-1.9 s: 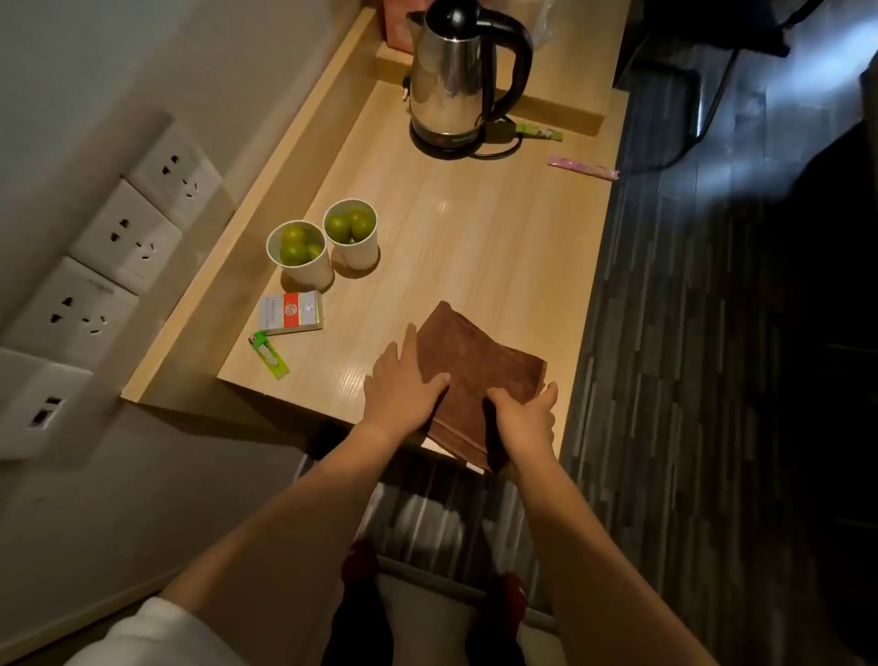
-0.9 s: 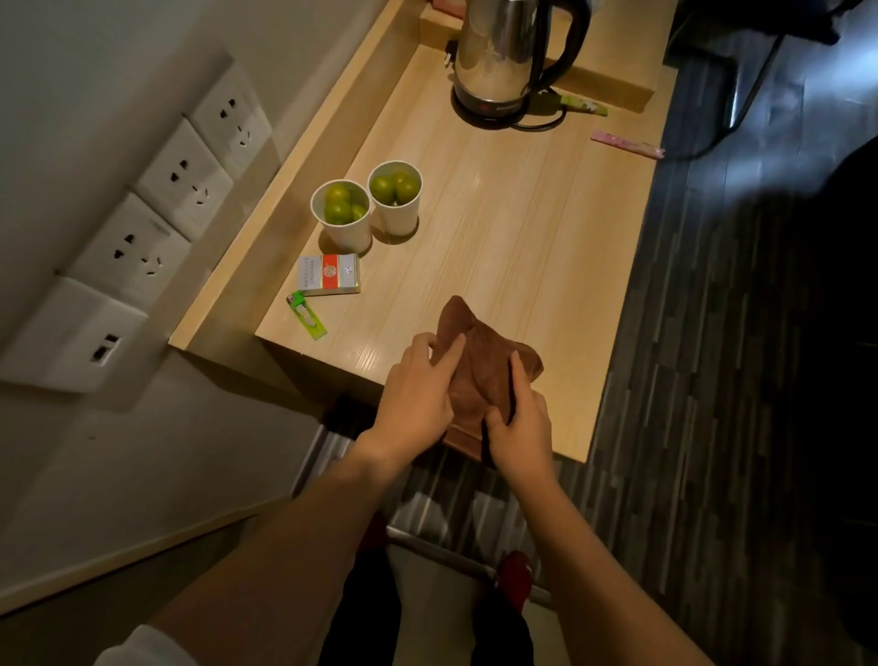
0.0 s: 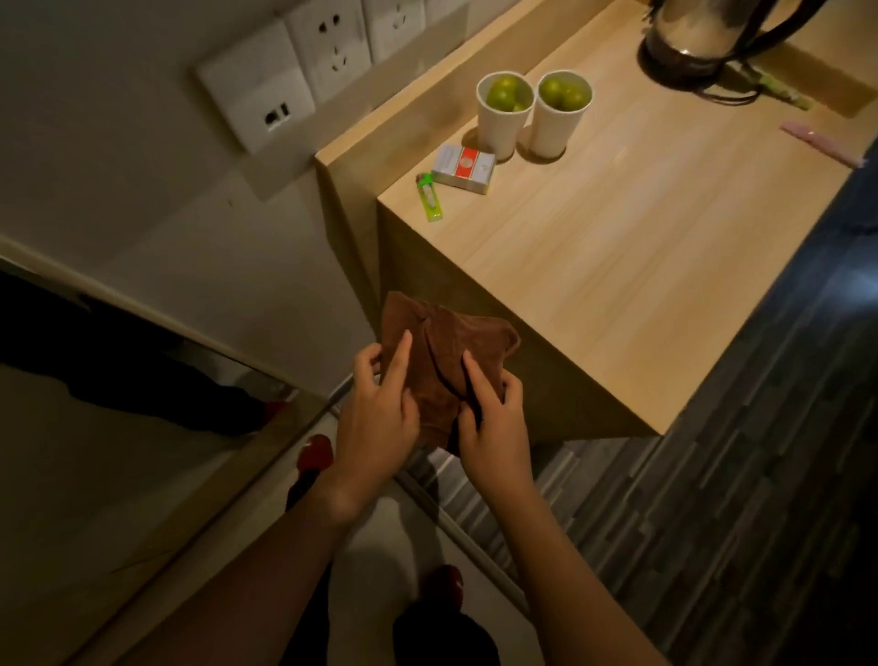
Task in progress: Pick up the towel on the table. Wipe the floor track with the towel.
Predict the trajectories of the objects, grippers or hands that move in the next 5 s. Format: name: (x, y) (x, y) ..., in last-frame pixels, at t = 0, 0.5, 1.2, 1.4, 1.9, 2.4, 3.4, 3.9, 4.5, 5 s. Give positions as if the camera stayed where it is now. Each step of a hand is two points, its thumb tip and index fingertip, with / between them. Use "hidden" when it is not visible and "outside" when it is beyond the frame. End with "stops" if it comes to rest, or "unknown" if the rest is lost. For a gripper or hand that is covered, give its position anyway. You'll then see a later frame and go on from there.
brown towel: (442, 365) (401, 378) (412, 434) (417, 423) (420, 409) (416, 411) (423, 375) (401, 385) (387, 398) (419, 406)
left hand: (407, 392)/(407, 334) (378, 394)/(380, 363) (404, 435)/(402, 417) (408, 429)/(411, 411) (418, 424)/(426, 404) (433, 419)/(431, 397) (362, 410)/(360, 382) (352, 412)/(354, 381) (354, 401)/(359, 375) (333, 366)/(344, 346)
right hand: (465, 399)/(470, 347) (422, 403)/(419, 368) (429, 436)/(420, 414) (434, 430)/(427, 405) (410, 456)/(421, 404) (412, 427)/(421, 411) (421, 394)/(417, 387) (376, 392)/(381, 366) (367, 422)/(360, 399) (403, 422)/(399, 397)

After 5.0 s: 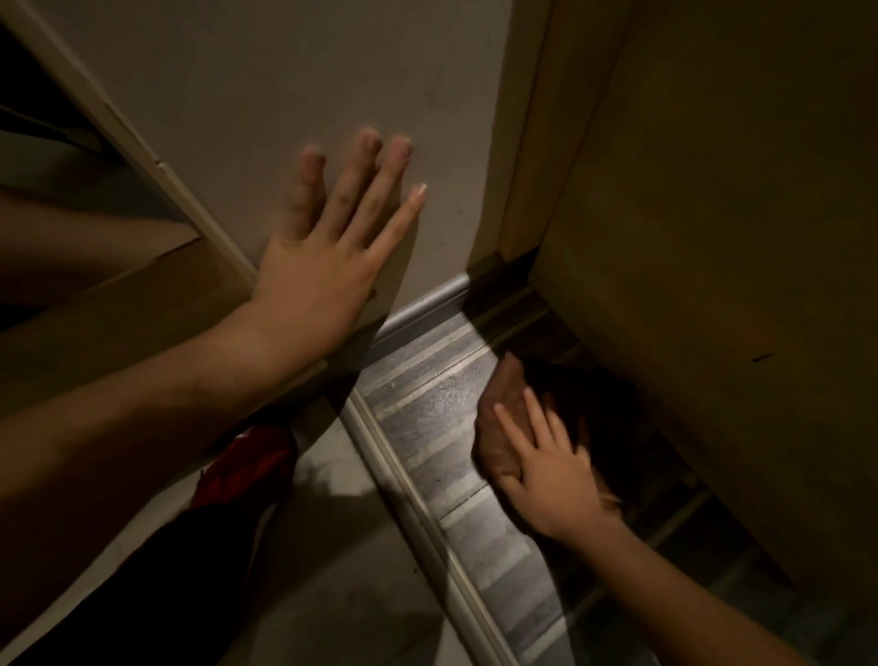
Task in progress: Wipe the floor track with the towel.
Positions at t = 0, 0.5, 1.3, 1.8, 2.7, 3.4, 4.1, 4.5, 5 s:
brown towel: (546, 428) (516, 357) (530, 365) (465, 376) (555, 585) (512, 346) (641, 516) (598, 561) (593, 490)
left hand: (356, 246)/(408, 163) (419, 351)/(456, 278) (400, 363)/(421, 302) (392, 348)/(411, 294) (501, 467)/(507, 417) (449, 425)/(459, 356) (508, 469)/(531, 403) (486, 462)/(497, 399) (560, 427)/(556, 388)
right hand: (495, 460)/(497, 397) (466, 343)/(475, 304) (485, 397)/(479, 341) (407, 390)/(412, 341) (507, 658)/(478, 578) (470, 368)/(470, 319) (602, 568)/(587, 494) (563, 603)/(543, 553) (667, 420)/(606, 415)

